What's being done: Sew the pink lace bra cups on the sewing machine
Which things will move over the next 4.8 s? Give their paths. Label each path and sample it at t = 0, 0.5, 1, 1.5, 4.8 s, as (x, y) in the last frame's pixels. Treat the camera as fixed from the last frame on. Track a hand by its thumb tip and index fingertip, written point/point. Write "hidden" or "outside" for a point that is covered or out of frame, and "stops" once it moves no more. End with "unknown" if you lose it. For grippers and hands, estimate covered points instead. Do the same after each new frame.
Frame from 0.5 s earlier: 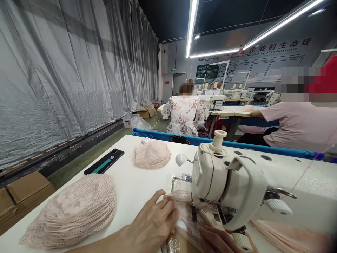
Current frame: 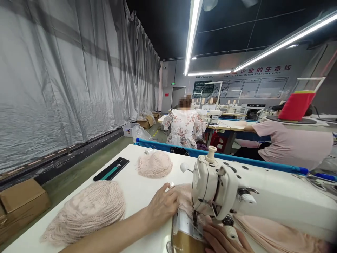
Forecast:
pink lace bra cup: (189, 207) (140, 252) hidden hidden hidden
left hand: (172, 199)/(174, 205) outside unknown

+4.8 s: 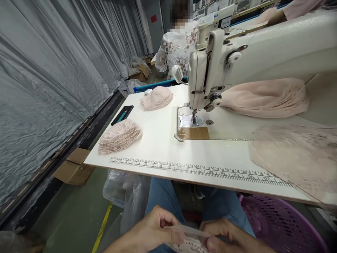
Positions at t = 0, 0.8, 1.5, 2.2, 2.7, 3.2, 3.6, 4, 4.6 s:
pink lace bra cup: (189, 242) (188, 247) (194, 248) outside outside outside outside outside outside
left hand: (188, 237)/(179, 240) (186, 238)/(188, 236) (188, 237)/(192, 239) outside (186, 252)/(185, 251) outside outside outside outside

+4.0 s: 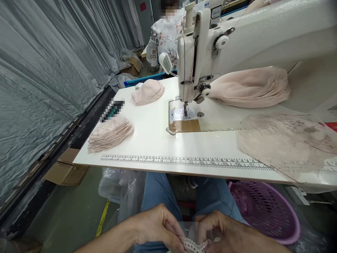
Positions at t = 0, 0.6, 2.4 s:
pink lace bra cup: (194, 244) (187, 242) (189, 239)
right hand: outside/(198, 252) (194, 249)/(197, 249) (202, 248)/(210, 249)

